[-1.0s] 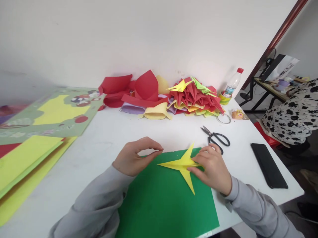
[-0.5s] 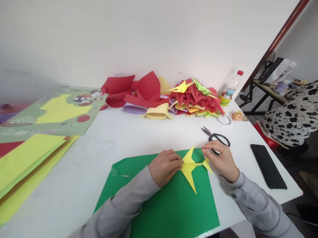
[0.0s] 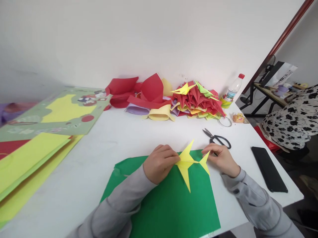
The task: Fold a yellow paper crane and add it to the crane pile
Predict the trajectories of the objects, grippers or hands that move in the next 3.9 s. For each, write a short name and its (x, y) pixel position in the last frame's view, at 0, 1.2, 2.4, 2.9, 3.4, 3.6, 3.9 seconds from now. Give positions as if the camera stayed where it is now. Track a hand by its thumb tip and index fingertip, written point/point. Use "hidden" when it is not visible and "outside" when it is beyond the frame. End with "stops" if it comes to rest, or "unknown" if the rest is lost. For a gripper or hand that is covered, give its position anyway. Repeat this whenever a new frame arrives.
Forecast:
yellow folded paper crane: (185, 162) (180, 172) (177, 174) (174, 175) (173, 176) (173, 177) (172, 180)
left hand: (174, 158)/(180, 161) (185, 157)/(181, 164) (186, 160)/(182, 171) (184, 162)/(182, 173) stops
right hand: (202, 156)/(201, 154) (186, 177)/(184, 176) (200, 171)/(195, 167) (197, 175)/(195, 173) (195, 177)/(194, 175) (198, 175)/(194, 173) (197, 178)/(196, 176)

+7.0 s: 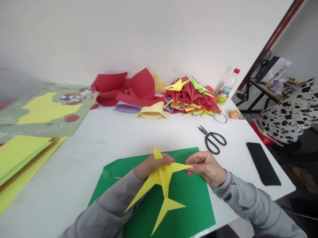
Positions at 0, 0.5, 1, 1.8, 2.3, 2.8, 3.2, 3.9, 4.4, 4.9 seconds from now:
yellow folded paper crane: (163, 173) (164, 174) (166, 172) (164, 181) (163, 181) (167, 157) (175, 143) (178, 145) stops
right hand: (187, 168)/(187, 164) (187, 166)/(188, 162) (190, 161)/(190, 159) (192, 186)/(190, 180) (189, 177)/(188, 178) (187, 161)/(187, 162) (190, 153)/(190, 156) (179, 166)/(183, 167) (181, 168)/(185, 168) (180, 169)/(187, 161)

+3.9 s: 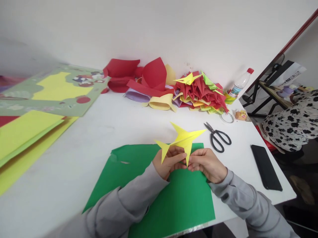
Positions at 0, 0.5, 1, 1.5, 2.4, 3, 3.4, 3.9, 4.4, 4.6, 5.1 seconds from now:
yellow folded paper crane: (185, 139) (184, 139) (186, 140) (188, 140) (188, 143) (186, 146) (186, 146) (186, 145) (185, 144) stops
left hand: (189, 155)/(183, 152) (190, 157)/(184, 153) (194, 170)/(186, 151) (189, 168)/(187, 151) (192, 160)/(190, 156) (191, 163)/(190, 159) (193, 162)/(189, 158) (190, 158)/(187, 155) (190, 158)/(187, 155) (190, 158)/(186, 154) (188, 156)/(186, 152)
right hand: (186, 159)/(188, 161) (186, 161)/(190, 161) (185, 161)/(192, 156) (186, 161)/(193, 155) (187, 159)/(193, 155) (186, 162)/(194, 158) (188, 161)/(194, 157) (187, 162)/(192, 157) (187, 159)/(190, 157) stops

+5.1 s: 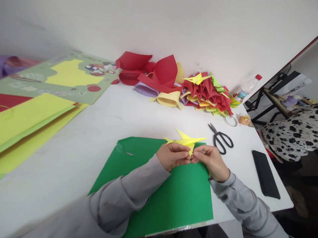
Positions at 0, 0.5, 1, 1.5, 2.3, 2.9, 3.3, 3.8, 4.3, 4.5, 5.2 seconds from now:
yellow folded paper crane: (188, 141) (188, 142) (188, 142) (188, 142) (188, 143) (188, 142) (188, 142) (197, 139) (195, 169) (193, 157) (182, 139)
left hand: (192, 154)/(189, 151) (194, 156)/(190, 152) (196, 157)/(190, 152) (195, 156)/(190, 152) (195, 157)/(190, 152) (195, 157)/(189, 152) (196, 158)/(191, 154) (197, 167)/(195, 167) (195, 162)/(198, 169) (192, 154)/(194, 156) (184, 139)/(183, 136)
right hand: (192, 154)/(193, 154) (190, 157)/(192, 158) (190, 156)/(192, 158) (190, 155)/(191, 158) (189, 157)/(191, 158) (192, 154)/(191, 158) (195, 147)/(193, 155) (209, 147)/(208, 152) (210, 161)/(208, 164) (208, 146)/(206, 153) (191, 164)/(193, 158)

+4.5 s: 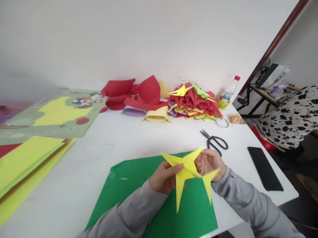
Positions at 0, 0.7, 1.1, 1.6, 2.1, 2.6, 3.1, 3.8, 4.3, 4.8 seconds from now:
yellow folded paper crane: (186, 168) (174, 152) (169, 153) (164, 173) (173, 172) (174, 171) (171, 168) stops
left hand: (184, 165)/(187, 167) (175, 152)/(175, 148) (184, 169)/(184, 153) (183, 165)/(186, 169) (171, 157)/(185, 160) (192, 178)/(183, 158) (187, 168)/(179, 156) (186, 165)/(180, 157) stops
right hand: (200, 154)/(199, 161) (184, 175)/(186, 169) (193, 160)/(193, 161) (192, 168)/(192, 168) (198, 164)/(197, 165) (192, 169)/(192, 170) (190, 164)/(192, 164) (189, 163)/(191, 163) (193, 166)/(187, 166) (191, 162)/(189, 167)

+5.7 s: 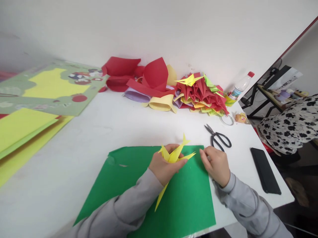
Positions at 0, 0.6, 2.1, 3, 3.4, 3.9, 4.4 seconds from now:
right hand: (201, 152)/(201, 158) (196, 159)/(193, 161) (190, 158)/(192, 163) (194, 157)/(192, 157) (198, 158)/(193, 160) (199, 159)/(193, 160) (196, 157)/(194, 158)

